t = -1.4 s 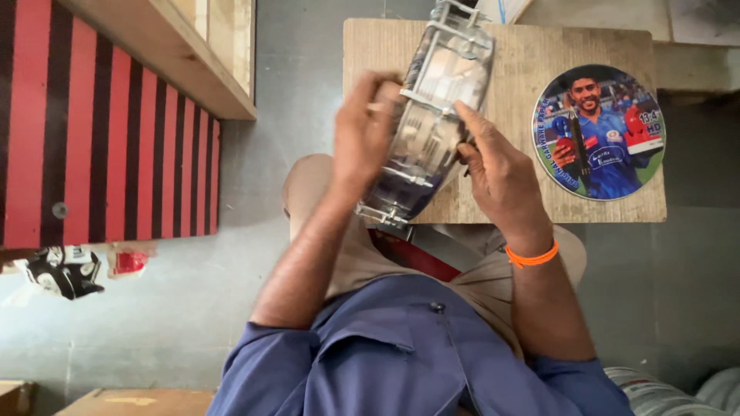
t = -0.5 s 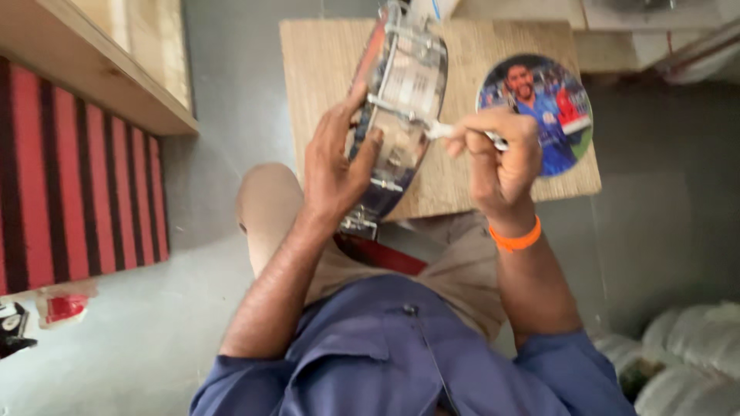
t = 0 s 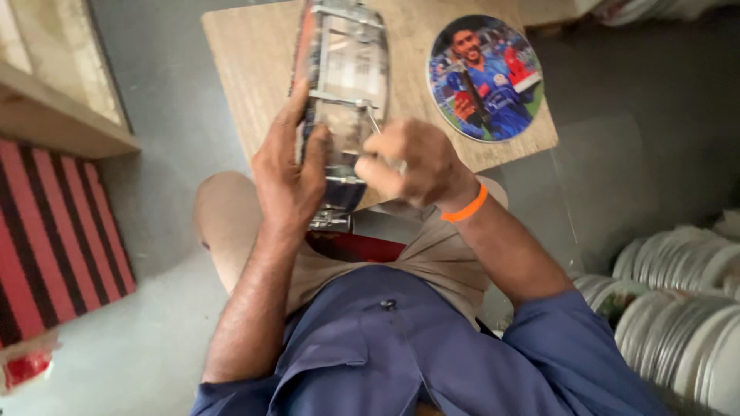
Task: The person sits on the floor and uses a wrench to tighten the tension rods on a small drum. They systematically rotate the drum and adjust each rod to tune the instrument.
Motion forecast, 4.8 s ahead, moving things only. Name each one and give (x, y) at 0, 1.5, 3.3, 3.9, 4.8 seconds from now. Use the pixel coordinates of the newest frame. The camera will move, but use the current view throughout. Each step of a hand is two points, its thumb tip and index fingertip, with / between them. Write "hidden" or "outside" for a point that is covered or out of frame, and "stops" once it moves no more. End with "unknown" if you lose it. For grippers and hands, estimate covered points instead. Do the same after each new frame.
small chrome drum: (341, 110) (338, 114) (341, 108) (347, 108) (353, 121)
silver open-ended wrench: (384, 136) (411, 130) hidden (470, 116) (418, 80)
left hand: (320, 127)/(301, 84) (334, 133)/(317, 87) (305, 125)/(276, 86) (323, 126)/(304, 82) (349, 150)/(333, 108)
right hand: (371, 145)/(365, 142) (402, 139)/(401, 137) unknown

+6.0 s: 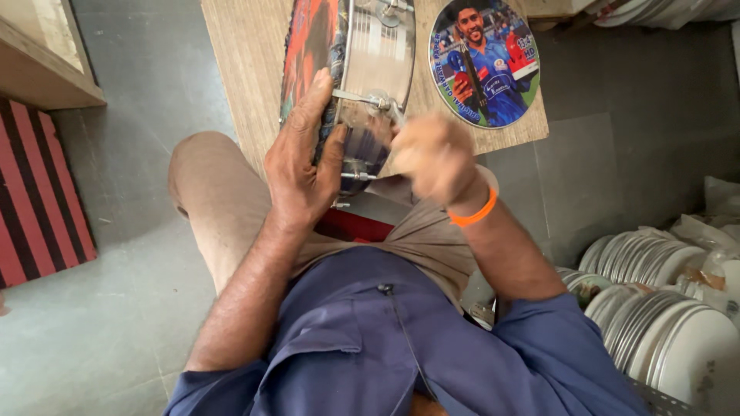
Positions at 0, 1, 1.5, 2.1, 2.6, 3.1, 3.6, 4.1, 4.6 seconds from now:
small chrome drum: (349, 90) (363, 87) (357, 88) (362, 83) (359, 82) (360, 77) (367, 82) (364, 84) (361, 88)
silver open-ended wrench: (414, 132) (440, 98) (453, 80) (446, 92) (435, 96) (449, 33) (432, 33) (437, 97) (426, 56)
left hand: (341, 127)/(324, 82) (333, 101)/(322, 47) (340, 86)/(325, 29) (351, 90)/(332, 35) (350, 90)/(330, 33) (349, 88)/(329, 32) (351, 90)/(337, 34) (353, 88)/(339, 32) (341, 122)/(326, 72)
right hand: (406, 137)/(404, 140) (390, 87)/(406, 75) (466, 81)/(468, 72) (428, 77)/(428, 63) (422, 101)/(422, 101) outside (449, 7)/(435, 11) (418, 106)/(417, 95) (456, 5)/(436, 9)

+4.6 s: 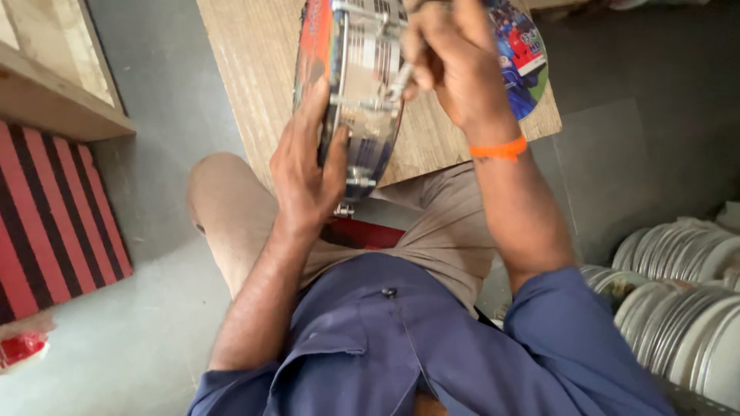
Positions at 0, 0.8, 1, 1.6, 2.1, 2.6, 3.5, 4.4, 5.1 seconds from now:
small chrome drum: (353, 98) (344, 101) (342, 98) (323, 113) (325, 123) (328, 122) (328, 112) stops
silver open-ended wrench: (412, 62) (453, 79) (466, 84) (429, 130) (403, 162) (439, 64) (400, 125) (379, 139) (410, 106)
left hand: (338, 132)/(318, 86) (333, 115)/(316, 60) (343, 119)/(329, 69) (355, 133)/(354, 87) (362, 128)/(357, 91) (358, 124)/(358, 89) (341, 114)/(339, 80) (333, 117)/(335, 85) (332, 112)/(337, 88)
right hand: (434, 12)/(417, 17) (400, 96)/(391, 78) (471, 68)/(467, 49) (406, 140)/(404, 148) (393, 159)/(387, 174) (451, 50)/(445, 60) (384, 140)/(388, 141) (380, 157)/(366, 155) (409, 102)/(408, 102)

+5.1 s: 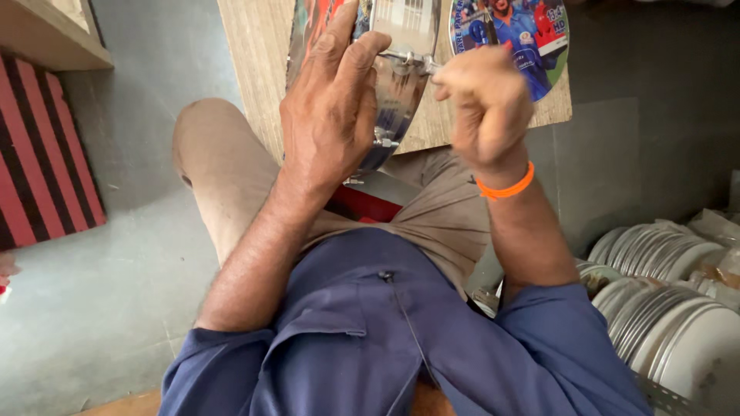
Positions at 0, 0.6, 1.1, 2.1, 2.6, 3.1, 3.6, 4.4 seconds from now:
small chrome drum: (364, 72) (361, 72) (365, 70) (366, 81) (359, 80) (363, 83) stops
silver open-ended wrench: (460, 79) (433, 16) (435, 90) (444, 90) (528, 66) (431, 111) (477, 38) (439, 33)
left hand: (364, 72)/(377, 45) (359, 73)/(373, 41) (357, 69)/(371, 39) (358, 151)/(364, 131) (359, 92)/(380, 56) (366, 99)/(387, 65) stops
right hand: (460, 74)/(459, 74) outside (414, 107)/(416, 103) (420, 67)/(430, 42) (542, 60)/(562, 10) (413, 131)/(416, 139) outside outside/(444, 4)

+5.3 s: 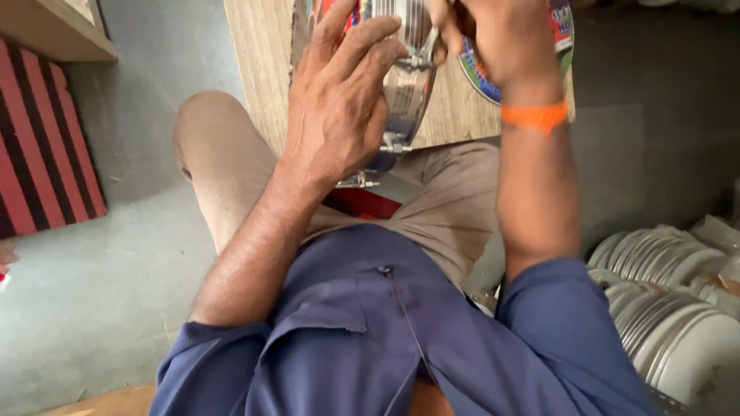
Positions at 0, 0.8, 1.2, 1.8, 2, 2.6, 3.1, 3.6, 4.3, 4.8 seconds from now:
small chrome drum: (364, 76) (375, 76) (369, 82) (366, 84) (370, 82) (368, 82) (369, 82) (369, 84) (372, 93) (373, 97)
silver open-ended wrench: (439, 23) (456, 92) (522, 93) (471, 93) (447, 29) (440, 110) (502, 50) (452, 105) (484, 91) (528, 89)
left hand: (367, 88)/(393, 51) (377, 157)/(387, 127) (369, 96)/(403, 58) (372, 101)/(402, 60) (373, 99)/(406, 60) (365, 98)/(394, 62) (358, 98)/(390, 61) (362, 100)/(391, 64) (369, 155)/(396, 116) (376, 114)/(404, 47)
right hand: outside/(444, 5) (424, 76)/(437, 58) (538, 89)/(538, 69) (457, 95)/(447, 97) outside/(452, 1) (423, 117)/(421, 124) (507, 33)/(492, 52) (426, 124)/(437, 115) (492, 61)/(486, 49) (542, 88)/(529, 70)

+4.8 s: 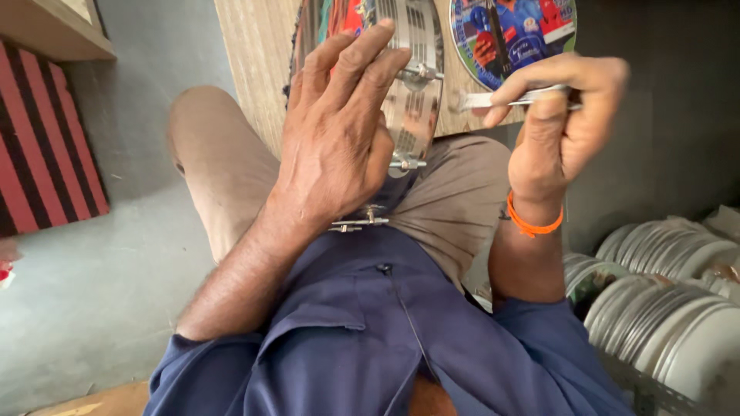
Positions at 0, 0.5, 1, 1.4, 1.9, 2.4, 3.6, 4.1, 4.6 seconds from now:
small chrome drum: (365, 106) (368, 103) (371, 102) (368, 101) (367, 102) (371, 97) (362, 92) (367, 89) (373, 79)
silver open-ended wrench: (520, 98) (456, 116) (460, 41) (470, 106) (451, 34) (426, 181) (503, 106) (446, 106) (458, 25)
left hand: (369, 123)/(395, 56) (376, 133)/(407, 62) (385, 146)/(423, 82) (377, 136)/(415, 68) (368, 139)/(410, 72) (351, 102)/(369, 28) (352, 98)/(363, 43) (361, 110)/(391, 43) (359, 102)/(395, 49)
right hand: (533, 97)/(522, 78) (446, 130)/(452, 140) outside (462, 113)/(468, 117) outside/(460, 1) (404, 190)/(413, 171) (545, 110)/(538, 88) (429, 122)/(437, 118) outside

